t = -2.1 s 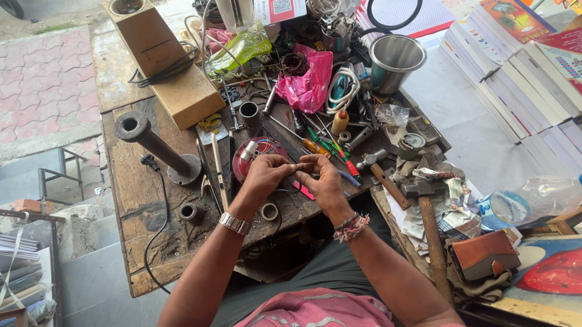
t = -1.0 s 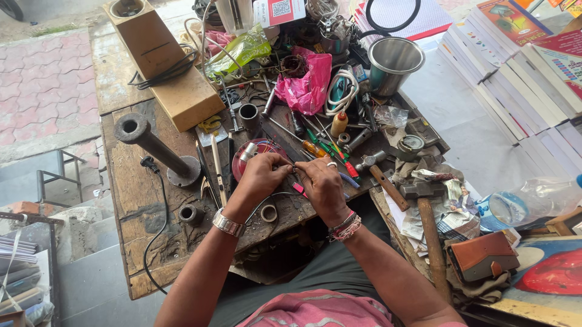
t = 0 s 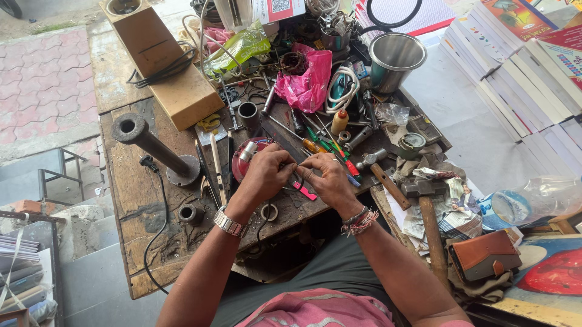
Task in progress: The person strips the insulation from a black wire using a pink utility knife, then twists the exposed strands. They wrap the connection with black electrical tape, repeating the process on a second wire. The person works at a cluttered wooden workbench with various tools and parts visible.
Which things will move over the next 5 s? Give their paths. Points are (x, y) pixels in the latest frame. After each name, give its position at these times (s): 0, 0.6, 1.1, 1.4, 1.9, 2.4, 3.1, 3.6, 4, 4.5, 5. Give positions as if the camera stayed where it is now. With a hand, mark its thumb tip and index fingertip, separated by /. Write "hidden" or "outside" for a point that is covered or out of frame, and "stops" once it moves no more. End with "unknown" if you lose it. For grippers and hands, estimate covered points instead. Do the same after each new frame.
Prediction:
black wire: (297, 167) (296, 170) (285, 174) (283, 172) (292, 182) stops
roll of black electrical tape: (269, 212) (269, 212) (269, 212) (269, 212) (271, 216) (274, 213) (293, 211) (296, 216) (283, 206) (274, 193) (288, 212)
strip of black tape: hidden hidden hidden hidden hidden hidden hidden hidden (303, 199) (301, 195) (299, 215)
left hand: (295, 167)/(293, 165) (292, 170)/(290, 168) (280, 174)/(282, 168) (263, 166)/(259, 161) (275, 229)/(270, 217) (279, 223)/(276, 218) (293, 226)/(292, 214) (303, 228)/(293, 223) (294, 215)/(286, 210) (281, 192)/(277, 180) (288, 209)/(285, 206)
right hand: (296, 170)/(299, 166) (294, 172)/(298, 171) (293, 169)/(296, 169) (318, 165)/(319, 154) (328, 236)/(327, 231) (325, 235)/(324, 229) (310, 210)/(306, 196) (303, 205)/(302, 203) (316, 193)/(312, 192) (321, 192)/(313, 192) (302, 218)/(304, 199)

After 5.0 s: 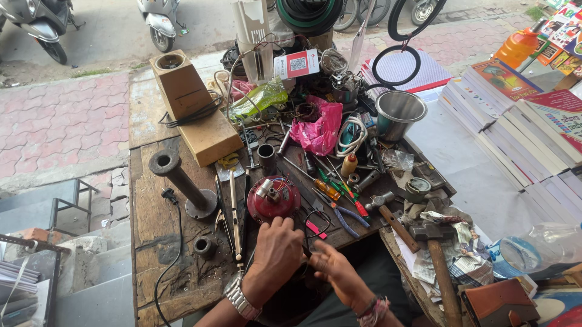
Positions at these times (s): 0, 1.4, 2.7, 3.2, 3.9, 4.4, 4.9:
roll of black electrical tape: (298, 251) hidden (275, 251) stops
strip of black tape: (308, 255) hidden (312, 208) (317, 205) (309, 198) (306, 201) (312, 202)
left hand: (298, 247)/(295, 245) (275, 221)/(270, 223) (308, 217)/(307, 215) (294, 205)/(297, 209) (299, 206)/(303, 209) (298, 208)/(299, 211) (296, 211)/(300, 208)
right hand: (311, 257)/(313, 239) (302, 300)/(307, 299) (307, 217)/(303, 199) (312, 212)/(312, 193) (304, 205)/(305, 186) (301, 212)/(307, 188) (313, 198)/(329, 177)

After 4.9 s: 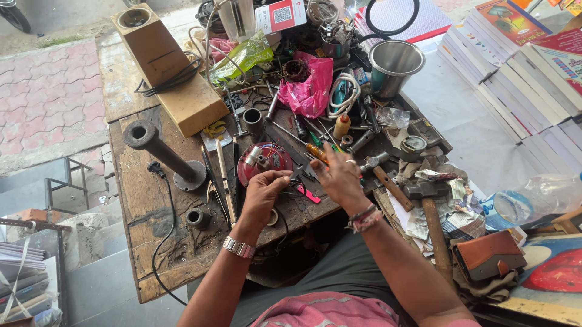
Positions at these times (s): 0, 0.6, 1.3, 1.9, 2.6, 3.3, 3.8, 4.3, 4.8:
left hand: (289, 177)/(293, 174) (292, 183)/(290, 184) (288, 181)/(289, 182) (280, 173)/(281, 178) (291, 182)/(287, 182) (290, 181)/(289, 180) (292, 177)/(289, 184) (289, 187)/(288, 190) (295, 191)/(290, 190)
right hand: (305, 163)/(321, 140) (293, 190)/(293, 185) (301, 181)/(295, 181) (314, 163)/(312, 158) (293, 182)/(289, 182) (298, 188)/(305, 169) (298, 190)/(300, 172) (301, 184)/(299, 180) (297, 184)/(293, 190)

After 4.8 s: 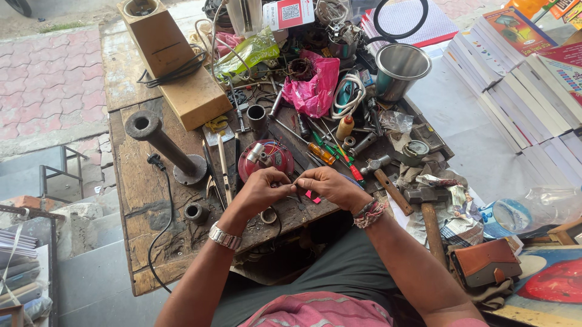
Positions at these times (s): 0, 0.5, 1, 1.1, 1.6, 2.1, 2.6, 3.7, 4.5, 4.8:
left hand: (295, 190)/(290, 189) (291, 175)/(292, 184) (292, 183)/(293, 173) (294, 182)/(294, 172) (292, 178)/(292, 173) (292, 179)/(293, 172) (292, 177)/(291, 178) (295, 181)/(295, 180) (289, 180)/(290, 180) (283, 181)/(285, 176)
right hand: (297, 183)/(292, 189) (295, 182)/(303, 178) (305, 183)/(300, 172) (305, 182)/(301, 172) (303, 182)/(301, 168) (301, 176)/(300, 172) (306, 182)/(300, 171) (305, 169)/(298, 172) (296, 183)/(300, 181) (297, 181)/(299, 179)

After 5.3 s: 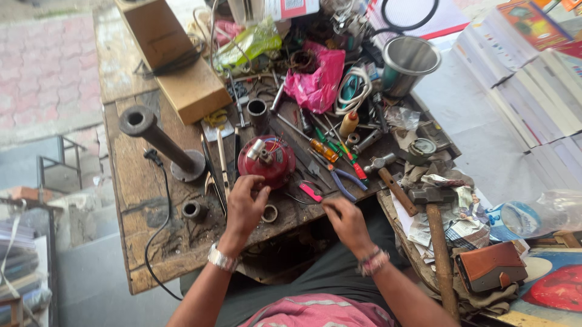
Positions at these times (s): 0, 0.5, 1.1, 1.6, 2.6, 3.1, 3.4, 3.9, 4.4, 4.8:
black wire: (289, 194) (302, 211) (286, 186) (279, 165) hidden hidden hidden hidden hidden (270, 229)
roll of black electrical tape: (269, 213) (268, 214) (267, 216) (270, 222) (284, 213) (291, 186) (295, 188) (294, 193) (295, 203) (278, 199)
left hand: (267, 188)/(263, 180) (273, 226)/(272, 218) (271, 226)/(268, 217) (274, 228)/(271, 219) (292, 223)/(289, 220) (293, 205)/(294, 191) (296, 206)/(297, 193) (297, 207)/(295, 196) (300, 215)/(289, 211) (288, 205)/(281, 208)
right hand: (325, 206)/(323, 198) (310, 241)/(315, 218) (306, 220)/(304, 207) (290, 172)/(294, 148) (317, 218)/(320, 218) (320, 218)/(318, 212) (316, 209)/(313, 196) (309, 193)/(311, 189) (325, 190)/(317, 191) (329, 195)/(323, 195)

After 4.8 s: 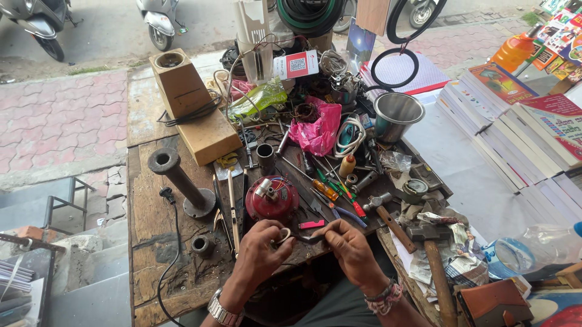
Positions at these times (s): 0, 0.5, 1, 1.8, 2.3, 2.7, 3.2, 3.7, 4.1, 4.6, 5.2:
black wire: (277, 265) (277, 265) hidden hidden hidden hidden hidden hidden hidden (288, 258) (283, 240)
roll of black electrical tape: (282, 236) (274, 232) hidden hidden hidden hidden hidden (253, 246) (253, 246) hidden hidden
strip of black tape: (309, 239) (311, 230) hidden hidden hidden hidden (322, 269) (334, 261) (336, 259) (336, 233) hidden
left hand: (292, 243)/(285, 246) (288, 233)/(281, 227) (294, 241)/(290, 236) (300, 247)/(298, 242) (276, 225)/(272, 224) (285, 237)/(292, 216) (297, 270)/(301, 253) (281, 267)/(283, 259) (277, 269)/(278, 263) (275, 259)/(277, 255) (266, 242)/(267, 233)
right hand: (331, 233)/(326, 233) (344, 223)/(338, 220) (307, 252)/(315, 221) (303, 254)/(304, 248) (307, 311)/(304, 303) (313, 288)/(310, 270) (323, 285)/(318, 261) (331, 277)/(332, 246) (333, 276)/(334, 244) (321, 265)/(344, 218) (304, 236)/(329, 197)

